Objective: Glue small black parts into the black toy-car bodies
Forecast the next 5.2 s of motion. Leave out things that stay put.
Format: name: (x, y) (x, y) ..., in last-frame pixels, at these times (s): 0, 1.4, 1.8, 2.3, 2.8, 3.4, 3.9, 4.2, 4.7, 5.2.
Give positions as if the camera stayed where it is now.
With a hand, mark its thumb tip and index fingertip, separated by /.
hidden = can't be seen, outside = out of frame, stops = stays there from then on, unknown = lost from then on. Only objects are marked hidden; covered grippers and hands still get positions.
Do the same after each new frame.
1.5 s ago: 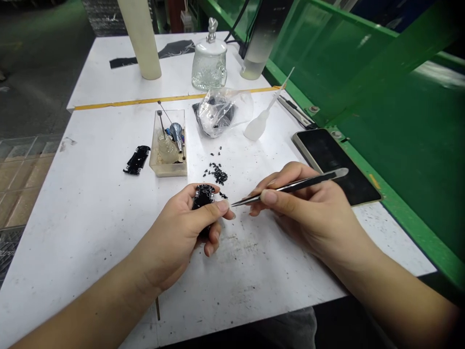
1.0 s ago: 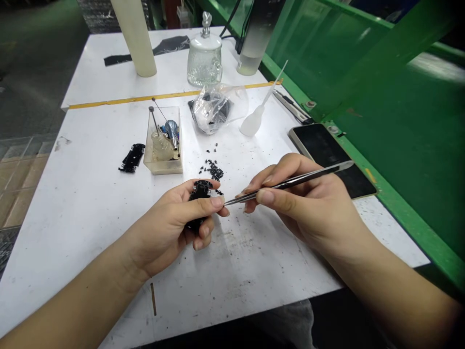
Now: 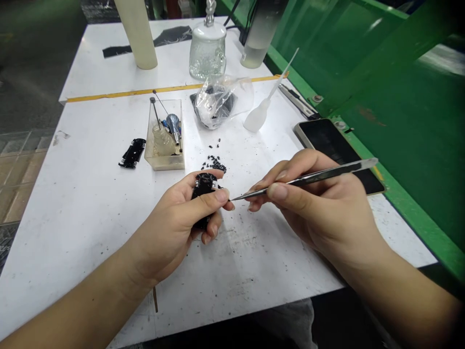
metal tweezers: (305, 179) (300, 183) (303, 185) (313, 181) (305, 182) (302, 183) (307, 175) (274, 171) (321, 123) (306, 169)
black toy-car body: (203, 199) (210, 204) (212, 210) (216, 231) (220, 232) (216, 232) (219, 233) (217, 231) (214, 228) (214, 228)
left hand: (234, 186)/(226, 176) (241, 191)/(241, 181) (236, 193)/(238, 189) (234, 223)/(255, 237) (239, 227)/(252, 243) (237, 200)/(251, 246) (238, 205)/(249, 244) (236, 203)/(248, 242) (238, 197)/(248, 237) (236, 199)/(249, 237)
right hand: (267, 188)/(283, 185) (273, 193)/(285, 188) (278, 192)/(297, 191) (269, 200)/(290, 190) (266, 195)/(287, 192) (268, 195)/(291, 195) (278, 180)/(273, 164) (261, 170)/(279, 172) (295, 140)/(299, 136) (266, 185)/(287, 179)

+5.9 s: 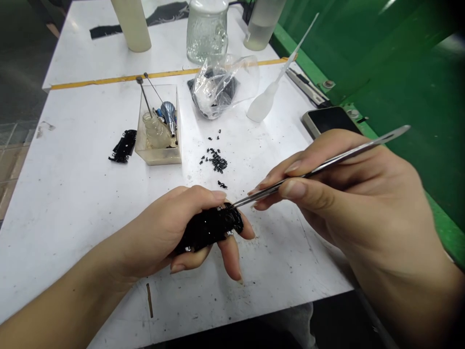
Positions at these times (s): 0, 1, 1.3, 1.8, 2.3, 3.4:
metal tweezers: (321, 169) (334, 162) (286, 163) (286, 163) (286, 163) hidden
black toy-car body: (209, 228) (207, 231) (206, 228) (202, 216) (196, 210) (203, 215)
thin metal applicator rod with dark knob: (145, 99) (145, 99) (145, 99) (117, 87) hidden (113, 100)
left hand: (228, 192)/(252, 239) (232, 203)/(250, 240) (231, 198)/(248, 234) (222, 188)/(240, 218) (211, 179)/(235, 206) (219, 182)/(239, 208)
right hand: (273, 181)/(299, 175) (297, 165)/(307, 155) (249, 129)/(256, 119) (94, 66)/(141, 109) unknown

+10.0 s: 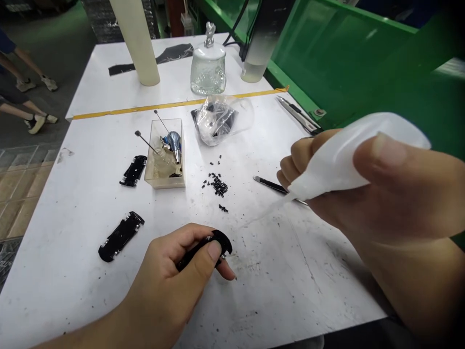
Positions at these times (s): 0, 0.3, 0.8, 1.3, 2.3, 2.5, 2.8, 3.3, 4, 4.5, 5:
white glue squeeze bottle with long nozzle: (352, 155) (324, 171) (313, 175) (309, 176) (329, 148) (312, 122) (286, 128) (321, 169) (271, 196) (268, 196) (311, 111)
left hand: (223, 235)/(228, 250) (222, 237)/(227, 255) (222, 237)/(228, 258) (223, 237)/(229, 262) (222, 238)/(227, 260) (222, 237)/(226, 257) (218, 232)/(223, 248) (223, 241)/(230, 258) (222, 242)/(229, 260) (223, 241)/(230, 262) (223, 239)/(229, 258)

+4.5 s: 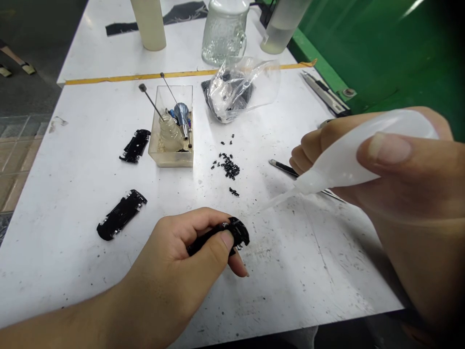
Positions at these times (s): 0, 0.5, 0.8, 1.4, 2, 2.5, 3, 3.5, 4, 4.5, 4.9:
metal tweezers: (296, 174) (296, 174) (296, 174) (320, 180) hidden hidden hidden hidden hidden hidden hidden
black toy-car body: (219, 238) (217, 236) (218, 236) (205, 223) (200, 216) (203, 216) (201, 217) (203, 220) (203, 223) (214, 247) (217, 248)
white glue squeeze bottle with long nozzle: hidden (400, 48) (288, 98) (280, 108) stops
left hand: (238, 226)/(242, 248) (239, 223)/(243, 244) (232, 219)/(234, 239) (220, 211)/(221, 228) (220, 211)/(226, 201) (234, 208)/(233, 202) (241, 213)/(232, 204) (240, 210)/(242, 198) (237, 211)/(242, 201) (244, 237)/(257, 244) (244, 242)/(257, 248)

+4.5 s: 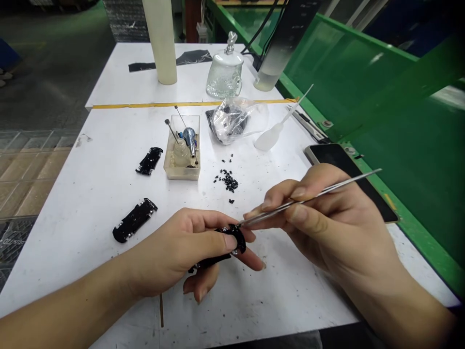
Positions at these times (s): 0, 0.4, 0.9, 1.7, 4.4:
metal tweezers: (309, 198) (302, 202) (301, 204) (307, 207) (275, 207)
black toy-car body: (218, 246) (220, 247) (220, 248) (217, 251) (203, 237)
left hand: (242, 237)/(253, 244) (242, 241)/(252, 247) (240, 242)/(253, 248) (233, 220)/(252, 249) (221, 208)/(234, 225)
right hand: (283, 203)/(300, 198) (272, 213)/(294, 208) (273, 214)/(292, 210) (274, 220)/(292, 217) unknown

